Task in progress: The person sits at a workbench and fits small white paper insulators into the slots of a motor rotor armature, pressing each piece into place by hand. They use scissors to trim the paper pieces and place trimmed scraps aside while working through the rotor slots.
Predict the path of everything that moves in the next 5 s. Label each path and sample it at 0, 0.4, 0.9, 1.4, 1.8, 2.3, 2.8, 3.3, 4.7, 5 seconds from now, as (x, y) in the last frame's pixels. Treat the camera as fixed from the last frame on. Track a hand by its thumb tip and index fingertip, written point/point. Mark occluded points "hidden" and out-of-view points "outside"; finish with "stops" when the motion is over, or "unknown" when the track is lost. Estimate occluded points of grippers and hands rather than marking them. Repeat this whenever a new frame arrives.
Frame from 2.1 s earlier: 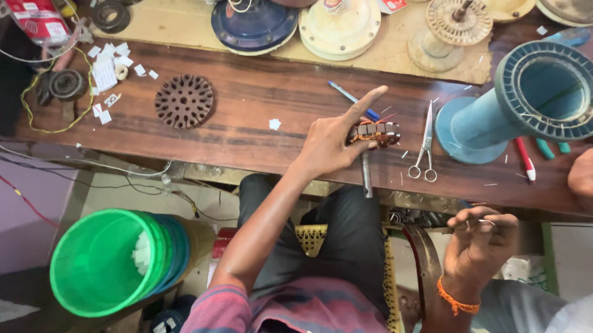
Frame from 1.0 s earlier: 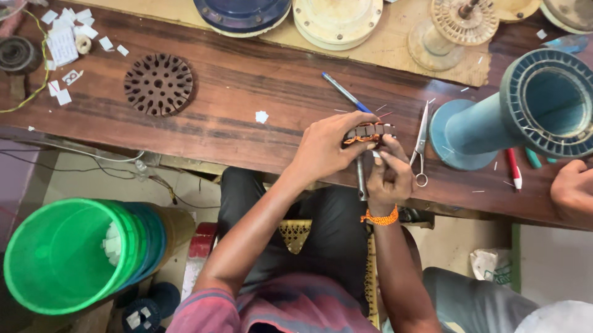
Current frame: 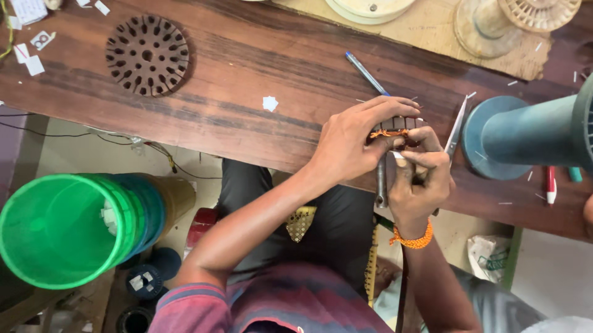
copper-wound rotor armature with shaft: (393, 129) (392, 131) (391, 124) (389, 128) (389, 124) (392, 127) (397, 130) (395, 148) (387, 157) (380, 151)
small white paper insulator: (397, 155) (424, 134) (412, 134) (410, 134) (411, 130) (403, 135) (409, 136) (403, 158) (393, 160) (390, 154)
left hand: (389, 140)/(413, 110) (397, 142)/(414, 111) (398, 139)/(416, 107) (397, 143)/(416, 112) (402, 133)/(411, 100) (393, 137)/(398, 113) (386, 149)/(405, 117) (379, 164)/(415, 129) (392, 167)/(384, 143) (373, 162)/(375, 135)
right hand: (401, 149)/(411, 151) (428, 131)/(438, 132) (418, 134)/(424, 133) (418, 138)/(421, 130) (417, 133)/(424, 126) (416, 140)/(413, 133) (416, 149)/(412, 136) (399, 161)/(422, 129) (393, 167)/(403, 147) (385, 165)/(403, 138)

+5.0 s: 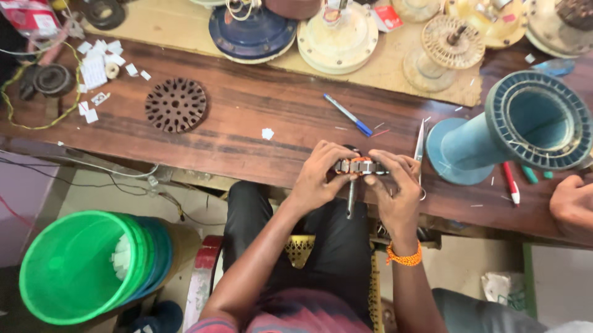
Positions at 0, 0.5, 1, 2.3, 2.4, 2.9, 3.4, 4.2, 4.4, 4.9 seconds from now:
copper-wound rotor armature with shaft: (359, 166) (359, 156) (362, 154) (356, 152) stops
steel scissors: (419, 153) (419, 153) (419, 153) (419, 153) (419, 153) (416, 168) (425, 193) (358, 227) (350, 229) (346, 227)
small white paper insulator: (267, 134) (267, 134) (267, 134) (251, 158) (255, 172) (261, 179) (284, 199) (347, 206) (343, 202) (338, 201)
left hand: (355, 176)/(353, 153) (346, 167)/(352, 147) (350, 169)/(359, 149) (257, 178)/(246, 154) (258, 185)/(252, 165) (255, 182)/(254, 177) (281, 201)/(281, 197) (342, 203)/(344, 198) (339, 199)/(341, 193) (333, 197)/(334, 194)
right hand: (364, 176)/(376, 153) (417, 176)/(406, 170) (419, 173)/(410, 172) (415, 178)/(419, 176) (408, 184)/(417, 179) (421, 196)/(433, 180) (429, 227)/(445, 203) (354, 282)/(345, 248) (347, 289)/(333, 252) (348, 279)/(333, 250)

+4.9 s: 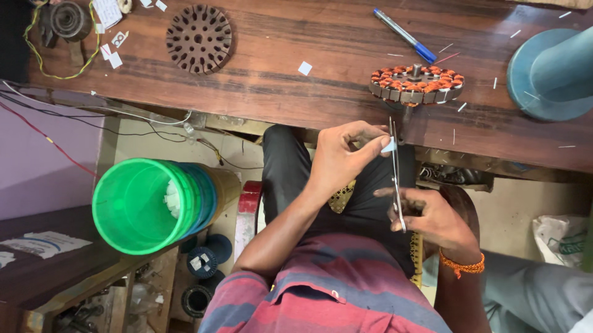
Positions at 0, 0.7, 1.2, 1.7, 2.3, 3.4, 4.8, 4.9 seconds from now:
steel scissors: (396, 174) (461, 163) (475, 83) stops
small white paper insulator: (389, 145) (389, 140) (374, 160) (388, 169) (397, 168) (404, 164) (386, 163) (385, 161)
left hand: (382, 141)/(383, 136) (381, 133)/(384, 132) (370, 163)/(372, 160) (383, 169)/(383, 168) (391, 166)/(394, 164) (398, 169)/(396, 159) (377, 168)/(376, 165) (376, 167)/(376, 163)
right hand: (394, 225)/(378, 196) (440, 210)/(434, 183) (475, 134)/(480, 119) (392, 175)/(397, 164) (403, 171)/(407, 161) (406, 159)/(409, 149) (390, 162)/(389, 153) (389, 160)/(388, 152)

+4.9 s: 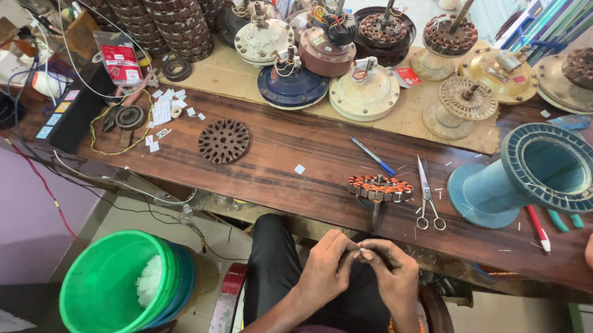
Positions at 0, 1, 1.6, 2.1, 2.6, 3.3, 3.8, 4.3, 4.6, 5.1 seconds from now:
small white paper insulator: (361, 250) (356, 267) (380, 267) (428, 264) (411, 214) (381, 211) (397, 213) (398, 191) (398, 187) (394, 191)
left hand: (354, 254)/(353, 250) (355, 276)/(349, 263) (370, 261)/(372, 233) (388, 202)/(401, 156) (384, 203)/(396, 158) (384, 199)/(394, 175) (389, 196)/(397, 175) (389, 195)/(397, 173) (394, 196)/(397, 174) (389, 191)/(394, 172)
right hand: (366, 252)/(365, 245) (362, 268)/(362, 264) (386, 269)/(381, 266) (429, 270)/(431, 262) (414, 213)/(422, 211) (391, 213)/(394, 210) (404, 209)/(408, 206) (406, 193)/(406, 190) (403, 192)/(406, 184) (404, 195)/(403, 185)

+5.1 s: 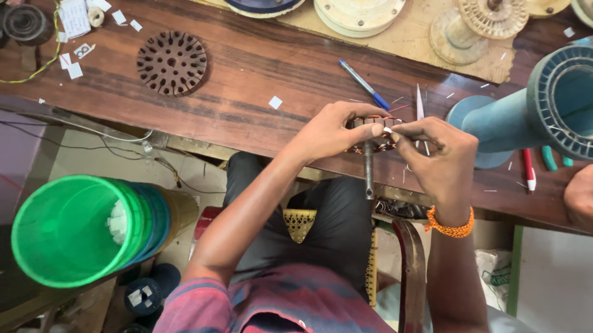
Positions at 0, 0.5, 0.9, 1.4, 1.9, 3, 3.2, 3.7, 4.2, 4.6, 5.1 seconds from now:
copper-wound rotor armature with shaft: (372, 130) (378, 134) (384, 133) (386, 140) (384, 139) (373, 154) stops
small white paper insulator: (387, 130) (387, 136) (390, 136) (393, 143) hidden (377, 161) (376, 163) (381, 163) (381, 158) (376, 165) (373, 164)
left hand: (381, 130)/(388, 106) (383, 141)/(388, 118) (386, 141)/(390, 120) (390, 149)/(396, 127) (383, 152)/(391, 126) (378, 164)/(370, 137) (378, 165)/(369, 140) (379, 170)/(369, 147) (377, 173)/(373, 137) (370, 176)/(378, 151) (372, 171)/(372, 153)
right hand: (398, 135)/(398, 124) (398, 144)/(398, 132) (397, 145)/(392, 133) (399, 154)/(396, 143) (398, 158)/(389, 141) (374, 165)/(389, 138) (374, 165)/(388, 140) (377, 168)/(384, 148) (382, 165)/(403, 138) (382, 171)/(398, 140) (377, 170)/(390, 143)

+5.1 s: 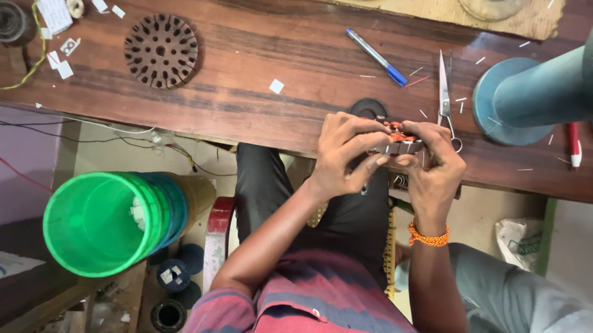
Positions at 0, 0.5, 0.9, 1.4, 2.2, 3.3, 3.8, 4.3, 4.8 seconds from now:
copper-wound rotor armature with shaft: (389, 142) (387, 131) (384, 126) (387, 108) (379, 108) stops
steel scissors: (445, 105) (445, 105) (445, 105) (445, 105) (445, 105) (452, 157) (380, 209) (359, 218) (359, 218)
small white paper insulator: (276, 86) (276, 86) (276, 86) (276, 86) (278, 86) (321, 176) (358, 190) (352, 186) (352, 187)
left hand: (387, 157)/(386, 138) (385, 151)/(391, 118) (378, 140)/(386, 110) (376, 135)/(394, 106) (281, 103)/(275, 81) (318, 176)/(320, 167) (354, 184)/(356, 179) (350, 180)/(351, 178) (349, 181)/(352, 182)
right hand: (392, 157)/(407, 123) (394, 144)/(406, 110) (395, 142)/(409, 106) (450, 123)/(449, 121) (451, 134)/(447, 130) (448, 195)/(472, 162) (367, 254)/(360, 222) (357, 266)/(344, 233) (357, 270)/(344, 238)

